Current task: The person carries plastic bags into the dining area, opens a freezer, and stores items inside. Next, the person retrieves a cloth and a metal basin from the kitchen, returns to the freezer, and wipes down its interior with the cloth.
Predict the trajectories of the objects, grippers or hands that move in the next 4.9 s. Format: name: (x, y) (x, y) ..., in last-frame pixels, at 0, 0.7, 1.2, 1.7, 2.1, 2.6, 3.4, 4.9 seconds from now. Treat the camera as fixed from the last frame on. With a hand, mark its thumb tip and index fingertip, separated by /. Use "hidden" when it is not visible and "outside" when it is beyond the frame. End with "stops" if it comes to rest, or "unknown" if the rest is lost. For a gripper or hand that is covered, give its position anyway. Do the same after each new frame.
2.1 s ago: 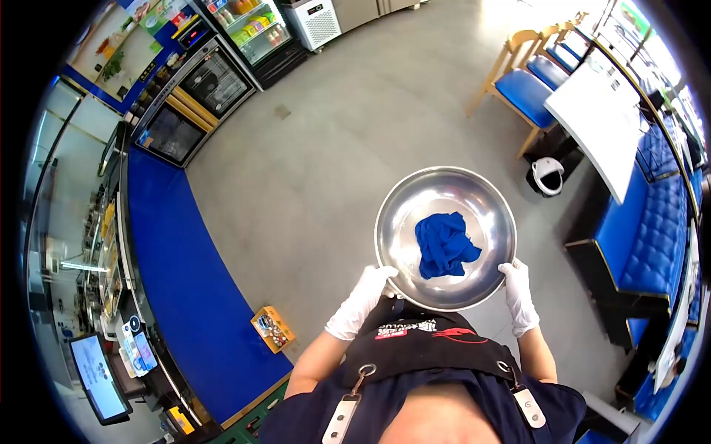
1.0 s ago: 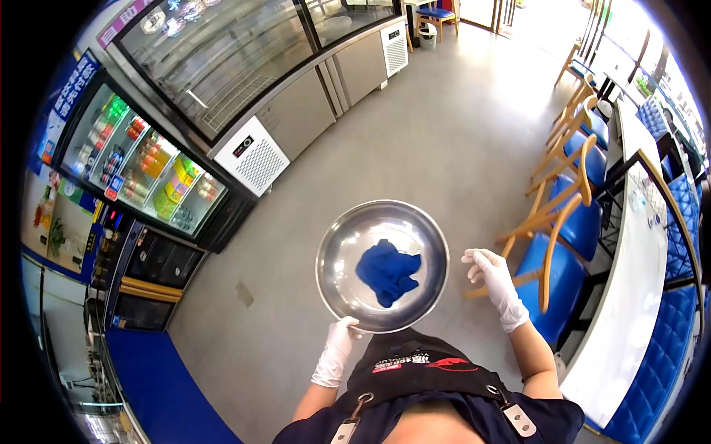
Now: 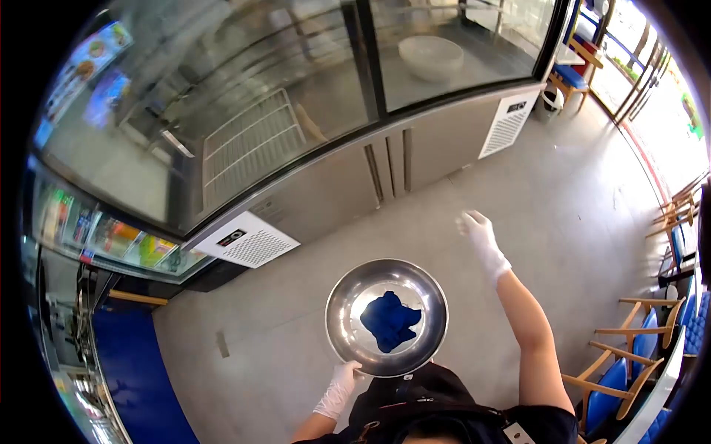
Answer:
round stainless steel basin: (387, 317) (397, 254) (426, 223) (445, 204) stops
blue cloth: (389, 321) (396, 266) (422, 234) (442, 210) (440, 207) (439, 206) (425, 155) (417, 158)
steel freezer door with black seal: (447, 142) (445, 139) (516, 192) (535, 190) (526, 182) stops
left hand: (356, 365)/(358, 366) (384, 300)/(386, 301) (405, 252)/(406, 254) (423, 217)/(422, 220) (422, 214)/(422, 217) (422, 211)/(417, 215) (415, 160)/(413, 161) (417, 169)/(411, 160)
right hand: (464, 217)/(460, 216) (413, 149)/(411, 146) (557, 210)/(553, 211) (575, 221)/(573, 220) (460, 196)/(459, 197) (448, 208)/(447, 207) (436, 144)/(436, 145) (421, 168)/(419, 160)

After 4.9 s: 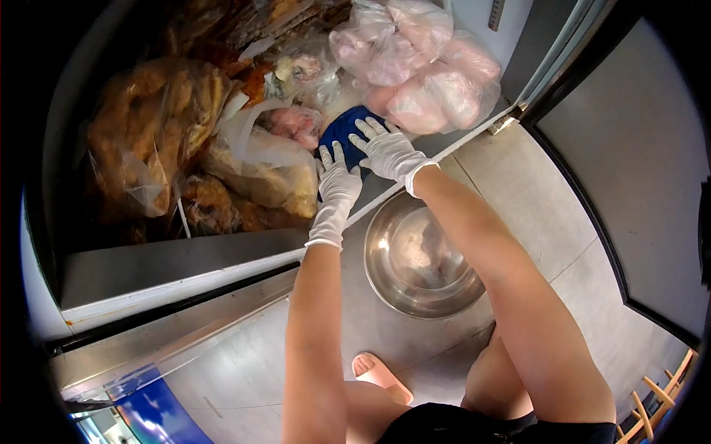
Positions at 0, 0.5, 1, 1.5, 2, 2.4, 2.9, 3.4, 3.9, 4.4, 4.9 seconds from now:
round stainless steel basin: (427, 254) (428, 253) (411, 244) stops
blue cloth: (348, 133) (341, 151) (341, 156) (338, 171) (409, 240) (428, 241) (428, 247) (421, 250) (427, 237) (356, 190) (349, 167)
left hand: (355, 167)/(334, 142) (375, 260)/(363, 264) (356, 246)/(344, 252) (323, 191)/(372, 197) (384, 222)/(408, 224) (421, 230)/(436, 237) (430, 245)/(439, 241) (435, 257)/(425, 257) (431, 245)/(420, 239) (293, 192)/(285, 176) (345, 192)/(309, 167)
right hand: (363, 162)/(354, 136) (354, 136)/(344, 127) (351, 132)/(343, 119) (357, 161)/(344, 148) (414, 225)/(403, 216) (433, 216)/(407, 216) (418, 220)/(400, 209) (411, 214)/(405, 225) (417, 214)/(413, 217) (428, 135)/(424, 142) (383, 154)/(380, 151)

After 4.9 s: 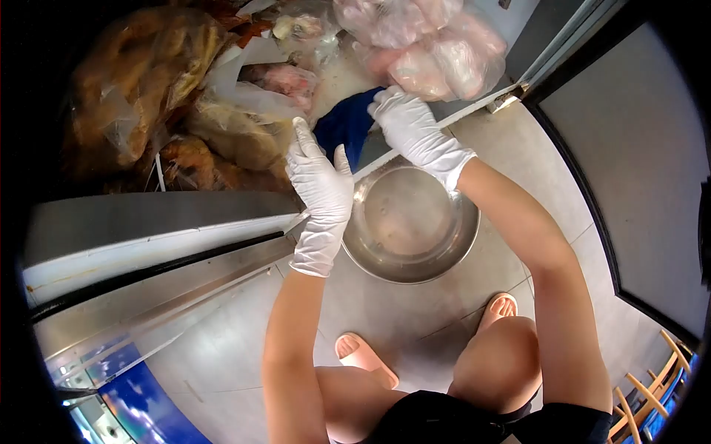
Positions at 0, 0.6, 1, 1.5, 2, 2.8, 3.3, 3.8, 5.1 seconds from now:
blue cloth: (345, 124) (344, 119) (332, 93) (335, 90) (332, 109) (337, 114) (340, 118) (409, 188) (422, 221)
left hand: (339, 150)/(304, 119) (335, 142)/(338, 133) (314, 104)/(308, 85) (332, 133)/(315, 111) (336, 143)/(349, 146) unknown
right hand: (382, 115)/(379, 112) (369, 102)/(367, 100) (340, 45)/(333, 30) (342, 107)/(331, 84) (348, 103)/(347, 101) (358, 114)/(355, 108) (357, 113)/(351, 97) (431, 177)/(421, 174) (418, 179)/(414, 194)

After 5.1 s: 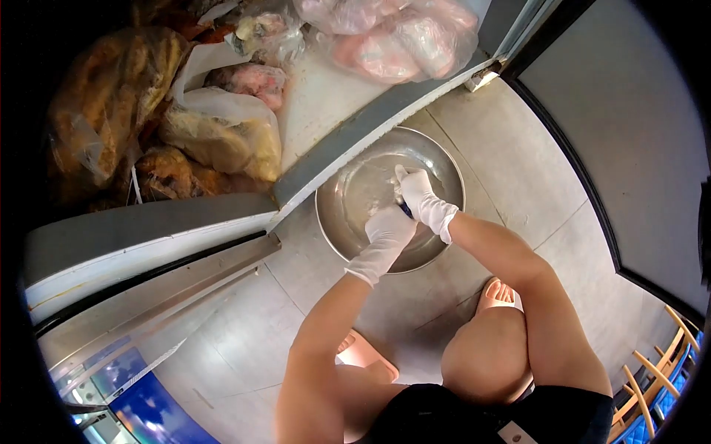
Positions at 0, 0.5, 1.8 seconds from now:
blue cloth: (404, 208) (407, 201) (333, 116)
left hand: (413, 212)/(402, 217) (415, 216)/(395, 214) (266, 152)/(294, 152)
right hand: (396, 165)/(393, 181) (398, 177)/(396, 182) (352, 48)/(355, 49)

